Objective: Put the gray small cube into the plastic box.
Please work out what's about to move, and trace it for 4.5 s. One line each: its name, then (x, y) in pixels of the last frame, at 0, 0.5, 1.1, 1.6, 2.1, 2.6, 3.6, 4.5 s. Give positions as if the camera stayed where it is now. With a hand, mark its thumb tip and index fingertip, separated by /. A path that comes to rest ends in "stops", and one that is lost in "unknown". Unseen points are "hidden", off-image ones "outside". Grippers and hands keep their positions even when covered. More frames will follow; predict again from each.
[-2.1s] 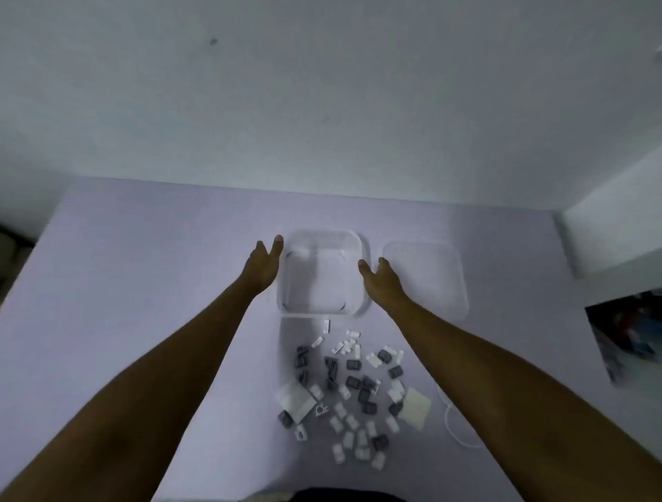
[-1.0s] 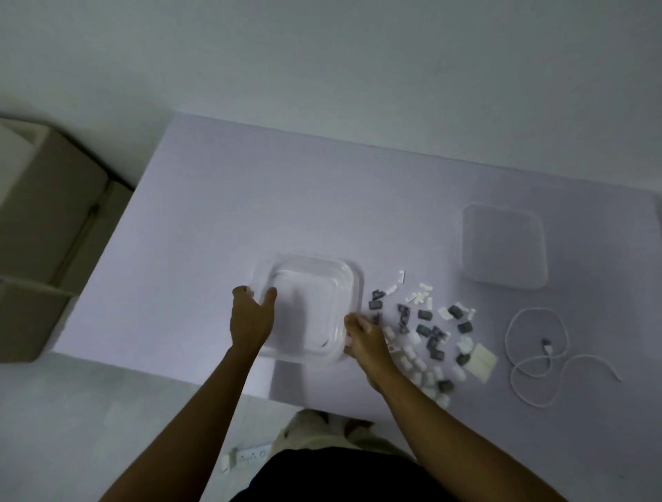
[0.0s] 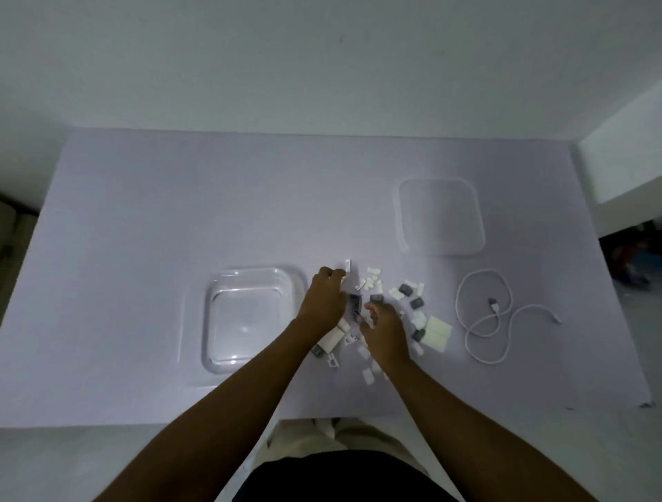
handful of gray cubes: hidden (357, 307) (375, 300) (414, 314) (393, 301) (387, 303) (388, 303) (391, 309)
left hand: (342, 288)/(342, 272) (337, 296)/(334, 291) (338, 289)/(342, 284) (353, 279)/(353, 294) (347, 298)/(329, 307) (347, 305)/(334, 306) (360, 318)/(342, 313) (376, 315)/(359, 324)
right hand: (363, 317)/(366, 305) (361, 308)/(356, 305) (375, 301)/(373, 293) (411, 294)/(409, 307) (388, 306)/(389, 297) (381, 310)/(388, 298) (382, 309)/(390, 302) (387, 311)/(394, 308)

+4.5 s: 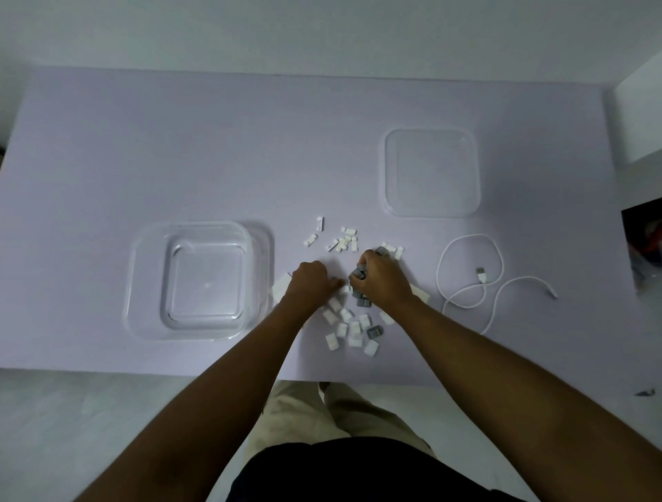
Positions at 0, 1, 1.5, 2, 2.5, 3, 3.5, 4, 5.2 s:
handful of gray cubes: hidden (339, 271) (348, 260) (341, 264) (323, 275) (336, 272) hidden hidden hidden
handful of gray cubes: (359, 272) (381, 272) (378, 273) (388, 264) (415, 279) (426, 290) (404, 268) (442, 268) (417, 271)
left hand: (341, 278)/(322, 287) (339, 264)/(347, 264) (366, 262)/(363, 271) (347, 253)/(349, 257) (344, 270)/(343, 264) (352, 265)/(355, 257) (372, 265)/(351, 277) (378, 288)/(360, 277) (364, 255)/(355, 265)
right hand: (353, 274)/(363, 271) (378, 259)/(383, 272) (376, 255)/(364, 264) (393, 253)/(368, 259) (407, 251)/(411, 273) (423, 257)/(418, 282) (390, 272)/(393, 262) (438, 258)/(424, 261) (409, 246)/(401, 258)

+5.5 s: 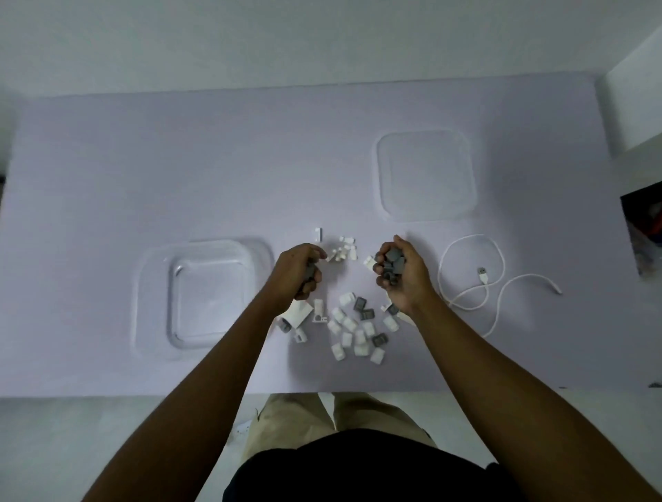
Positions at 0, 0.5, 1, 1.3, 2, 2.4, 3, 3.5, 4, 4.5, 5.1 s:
handful of gray cubes: (392, 266) (220, 294) (195, 313) (181, 324) (155, 346) (156, 344) (162, 348) stops
few gray cubes: hidden hidden hidden hidden hidden hidden hidden hidden hidden (363, 340) (403, 326)
left hand: (309, 260)/(320, 267) (189, 324)/(180, 332) (175, 348)/(177, 342) (164, 352)/(171, 341) (111, 292)/(124, 283) (109, 291)/(124, 281) (109, 289)/(124, 281) (98, 293)/(86, 285) (259, 335)/(262, 321) (283, 331)/(277, 320) (346, 299)/(341, 303)
right hand: (389, 239)/(381, 253) (205, 266)/(204, 288) (205, 294)/(197, 312) (203, 303)/(200, 316) (153, 330)/(153, 332) (151, 352)/(151, 327) (185, 344)/(177, 312) (170, 337)/(159, 319) (332, 341)/(331, 331) (354, 347)/(366, 336) (404, 316)/(395, 319)

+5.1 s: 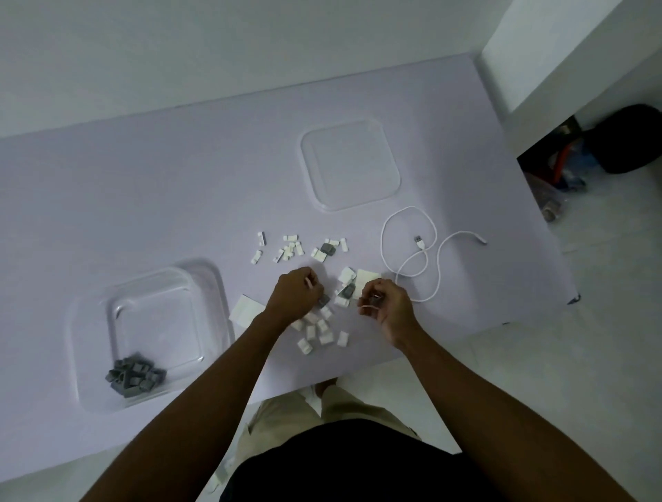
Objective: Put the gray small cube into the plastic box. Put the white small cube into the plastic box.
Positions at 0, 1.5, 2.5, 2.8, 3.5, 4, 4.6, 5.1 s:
few gray cubes: (374, 299) hidden (336, 249) (243, 264) (161, 340) (126, 365) hidden hidden
left hand: (319, 286)/(314, 291) (335, 285)/(327, 286) (294, 276)/(284, 289) (167, 305)/(158, 322) (120, 381)/(130, 369) (55, 356)/(57, 343) (65, 343)/(94, 347) (67, 331)/(57, 320)
right hand: (374, 290)/(366, 294) (361, 242)/(356, 253) (334, 248)/(331, 248) (250, 257)/(234, 255) (155, 323)/(147, 335) (118, 357)/(123, 363) (157, 365)/(146, 334) (154, 346)/(140, 329)

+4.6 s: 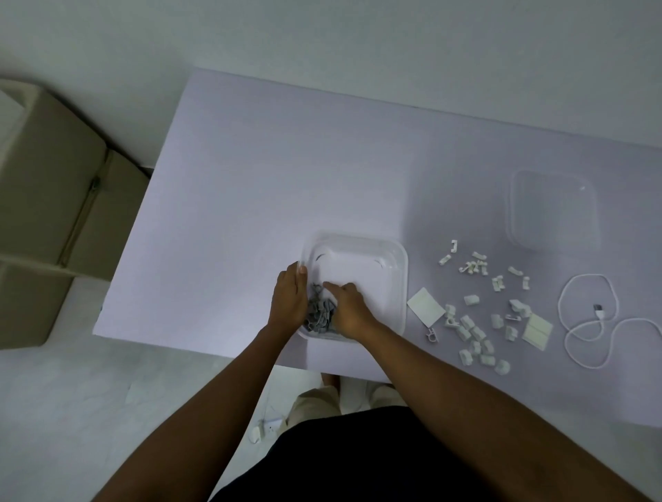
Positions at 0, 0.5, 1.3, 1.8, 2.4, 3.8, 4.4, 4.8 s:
handful of white cubes: hidden hidden hidden (500, 321) (504, 306) (528, 307) (577, 324) (587, 330)
left hand: (301, 268)/(309, 280) (319, 260)/(307, 247) (449, 341)/(453, 323) (449, 313)/(443, 324) (466, 306)/(451, 308) (492, 307)/(495, 314) (510, 324)/(488, 314) (511, 309)/(488, 298)
right hand: (333, 317)/(327, 287) (350, 302)/(341, 282) (465, 336)/(465, 313) (484, 323)/(486, 314) (492, 307)/(496, 307) (515, 312)/(522, 303) (576, 307)/(579, 315) (582, 305)/(583, 319)

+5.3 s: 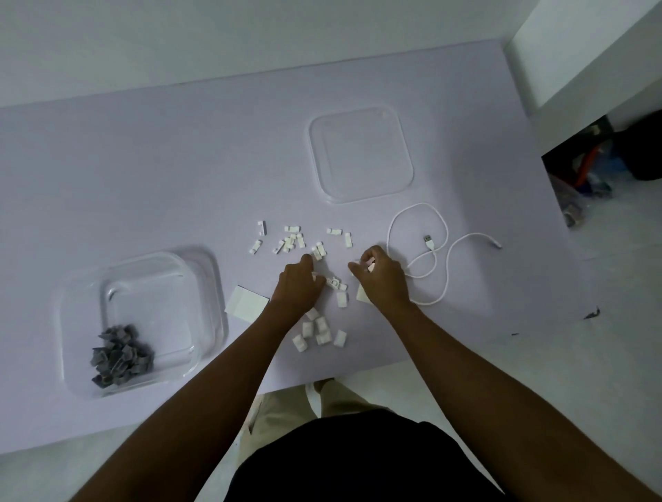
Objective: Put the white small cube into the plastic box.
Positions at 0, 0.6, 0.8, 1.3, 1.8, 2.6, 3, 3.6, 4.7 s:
handful of white cubes: hidden (295, 297) (304, 301) (302, 297) (284, 293) (187, 329) (175, 342) hidden hidden
handful of white cubes: (370, 266) (371, 271) (360, 276) (351, 283) (345, 281) (188, 298) (161, 310) (149, 352) (142, 350)
left hand: (318, 274)/(311, 271) (302, 297)/(296, 297) (306, 310)/(312, 298) (309, 300)/(303, 298) (287, 283)/(281, 296) (190, 338)/(191, 339) (162, 341)/(170, 340) (60, 330)/(72, 330) (95, 288)/(80, 273)
right hand: (353, 265)/(364, 266) (351, 263)/(357, 275) (333, 282)/(341, 274) (340, 271)/(343, 275) (335, 255)/(333, 275) (184, 275)/(179, 292) (155, 286)/(150, 305) (140, 353)/(153, 350) (189, 300)/(180, 295)

